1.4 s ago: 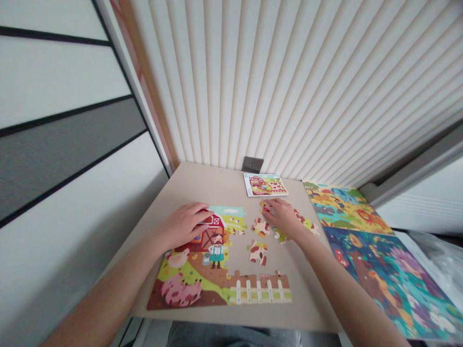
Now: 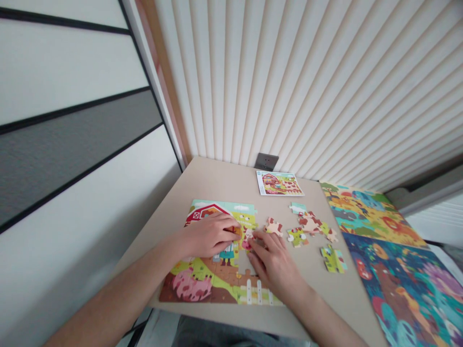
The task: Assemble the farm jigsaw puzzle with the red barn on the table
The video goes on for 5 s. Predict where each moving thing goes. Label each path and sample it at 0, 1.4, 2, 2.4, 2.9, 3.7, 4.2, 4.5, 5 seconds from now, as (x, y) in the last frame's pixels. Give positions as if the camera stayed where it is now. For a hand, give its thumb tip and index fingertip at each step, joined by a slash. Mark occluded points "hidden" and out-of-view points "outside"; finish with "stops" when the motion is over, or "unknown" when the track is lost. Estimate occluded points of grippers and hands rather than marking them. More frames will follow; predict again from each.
cow puzzle piece with yellow-green edge: hidden (254, 270) (264, 271) (283, 261) (287, 261) stops
pink and brown cow puzzle piece: (274, 227) (274, 227) (274, 227) (274, 227) (274, 227) (273, 227) (265, 248) (255, 267) (251, 264)
left hand: (233, 244)/(243, 242) (223, 222)/(231, 222) stops
right hand: (252, 254)/(247, 244) (263, 277)/(256, 255) (271, 275)/(262, 255) (283, 266)/(282, 247) (287, 262)/(274, 245) (277, 239)/(273, 223) (267, 258)/(265, 237) (253, 276)/(255, 254) (249, 275)/(252, 254)

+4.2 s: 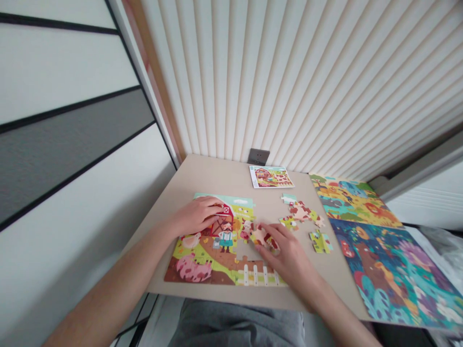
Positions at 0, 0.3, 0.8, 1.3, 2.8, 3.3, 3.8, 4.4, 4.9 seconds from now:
pink and brown cow puzzle piece: (258, 234) (250, 252) (246, 250) (247, 249) (247, 250) (244, 253) (243, 252) (268, 229) (269, 217)
right hand: (260, 243)/(258, 225) (248, 261)/(250, 242) (245, 260)/(247, 242) (260, 250)/(252, 241) (247, 259)/(252, 241) (249, 260)/(245, 249) (250, 257)/(243, 249) (279, 233)/(270, 229) (314, 213)/(305, 208)

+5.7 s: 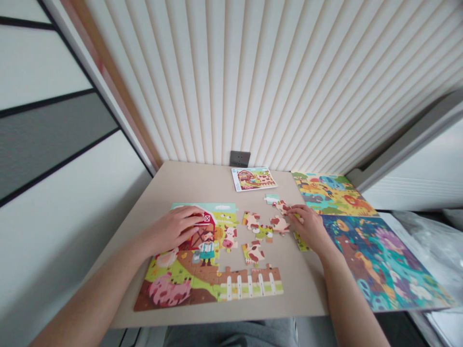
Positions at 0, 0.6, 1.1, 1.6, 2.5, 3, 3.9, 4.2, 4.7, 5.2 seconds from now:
brown-spotted cow puzzle piece: (283, 207) (295, 204) (222, 267) (223, 268) (220, 270) (220, 271) (217, 265) (217, 265) (220, 267) (278, 251)
left hand: (198, 227)/(211, 224) (199, 227)/(210, 223) (200, 228)/(208, 223) (200, 228)/(208, 223) (200, 228)/(208, 223) (201, 228)/(209, 223) (209, 266)/(218, 269) (210, 265)/(218, 269) (209, 265)/(216, 269) (209, 248)/(220, 244)
right hand: (289, 214)/(285, 213) (293, 208)/(297, 196) (232, 281)/(230, 266) (228, 279)/(231, 261) (243, 267)/(227, 264) (237, 271)/(229, 260) (237, 268)/(226, 256) (245, 264)/(232, 253) (237, 272)/(231, 256) (289, 267)/(286, 253)

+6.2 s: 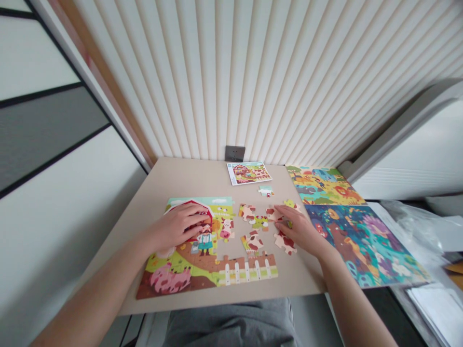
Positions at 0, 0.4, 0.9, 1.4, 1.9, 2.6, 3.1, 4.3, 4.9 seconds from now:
pink and brown cow puzzle piece: (247, 212) (247, 212) (247, 212) (247, 212) (247, 212) (229, 243) (233, 243) (242, 227) (244, 227)
cow body puzzle piece: (273, 214) (259, 227) (225, 251) (242, 247) (273, 206) stops
left hand: (203, 226)/(211, 222) (204, 226)/(211, 221) (204, 228)/(212, 222) (205, 228)/(212, 222) (203, 227)/(211, 222) (204, 227)/(211, 221) (206, 230)/(217, 217) (205, 242)/(219, 229) (203, 238)/(218, 226)
right hand: (277, 222)/(272, 207) (263, 236)/(261, 213) (227, 263)/(222, 241) (244, 259)/(240, 236) (266, 216)/(266, 203) (244, 238)/(228, 231) (239, 251)/(232, 241) (249, 234)/(241, 224) (252, 233)/(244, 221)

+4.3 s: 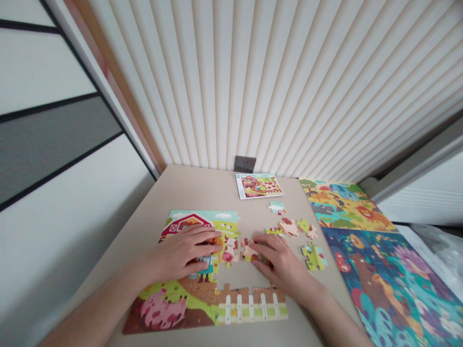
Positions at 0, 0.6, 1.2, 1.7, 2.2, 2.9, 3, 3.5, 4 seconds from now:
cow body puzzle piece: (288, 227) (288, 227) (288, 227) (287, 226) (288, 223) (245, 250) (247, 247) (248, 251) (294, 221)
right hand: (257, 259)/(248, 247) (260, 259)/(252, 244) (314, 227)/(307, 223) (291, 233)/(287, 221) (292, 229)/(295, 216) (254, 255)/(243, 241) (250, 257)/(246, 239) (250, 264)/(243, 239) (294, 225)/(297, 215)

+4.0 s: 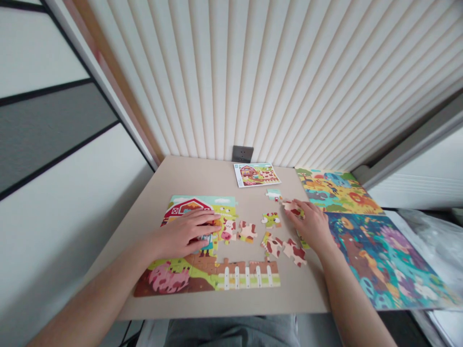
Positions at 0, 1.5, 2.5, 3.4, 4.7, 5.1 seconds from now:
brown-spotted cow puzzle piece: (294, 253) (293, 247) (303, 249) stops
cow body puzzle piece: (290, 206) (290, 208) (290, 208) (250, 228) (243, 231) (243, 232)
right hand: (290, 210)/(293, 201) (293, 262)/(282, 251) (251, 247)/(242, 234) (254, 237)/(246, 215) (248, 243)/(239, 222) (259, 242)/(252, 220)

